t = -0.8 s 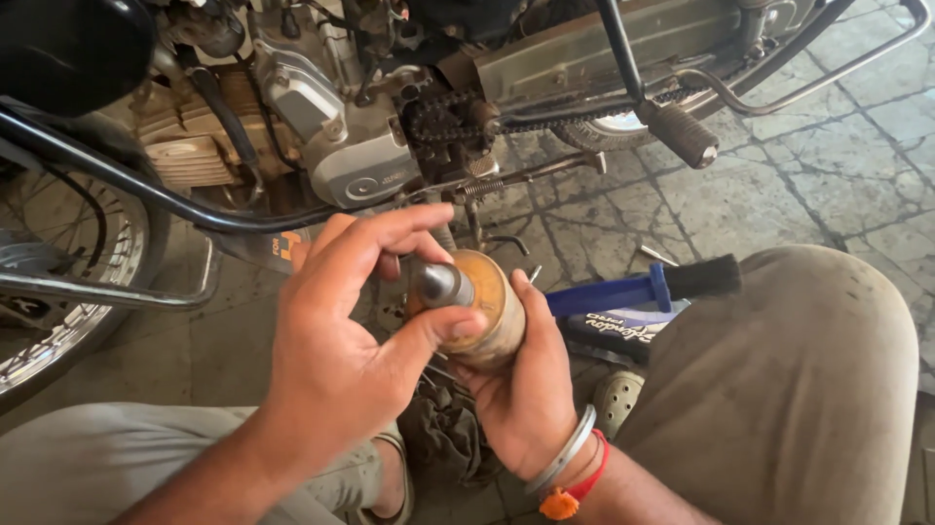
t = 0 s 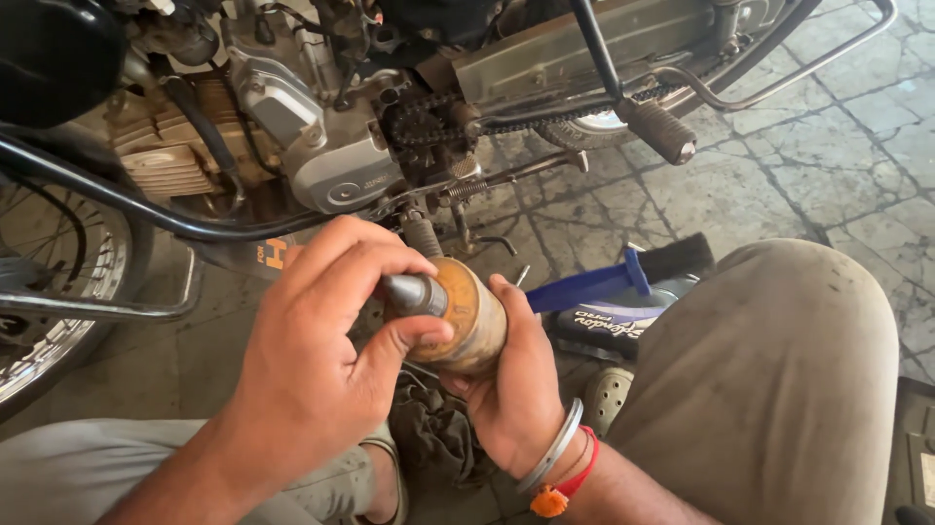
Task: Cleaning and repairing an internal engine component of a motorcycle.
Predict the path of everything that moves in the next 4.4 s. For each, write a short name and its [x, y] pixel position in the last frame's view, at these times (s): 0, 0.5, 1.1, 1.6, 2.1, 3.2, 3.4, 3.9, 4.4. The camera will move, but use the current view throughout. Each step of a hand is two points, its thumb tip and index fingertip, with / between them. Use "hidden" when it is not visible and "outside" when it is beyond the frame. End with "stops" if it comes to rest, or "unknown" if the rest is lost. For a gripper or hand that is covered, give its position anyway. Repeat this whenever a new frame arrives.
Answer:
squeeze bottle with orange top and black nozzle: [453, 316] [571, 258] [672, 247] [664, 248] [657, 251] [664, 267] [636, 257] [436, 210] [429, 183]
blue chain brush with black bristles: [602, 283] [700, 253] [614, 233] [602, 234] [597, 235] [796, 294] [767, 280] [554, 222] [668, 137]
round metal bowl of dark oil: hidden [376, 241] [368, 255] [368, 249] [395, 240] [449, 287] stops
left hand: [451, 328]/[418, 273] [407, 295]/[407, 301] [362, 268]/[369, 275] [383, 272]/[374, 268] [402, 267]/[395, 264] [564, 374]/[542, 356] [641, 346]/[567, 273] [494, 252]/[429, 185] [458, 222]/[391, 155]
right hand: [501, 280]/[459, 296] [600, 239]/[555, 226] [687, 221]/[651, 231] [686, 224]/[639, 229] [676, 230]/[627, 232] [690, 258]/[652, 245] [674, 251]/[633, 239] [506, 223]/[471, 221] [637, 168]/[614, 159]

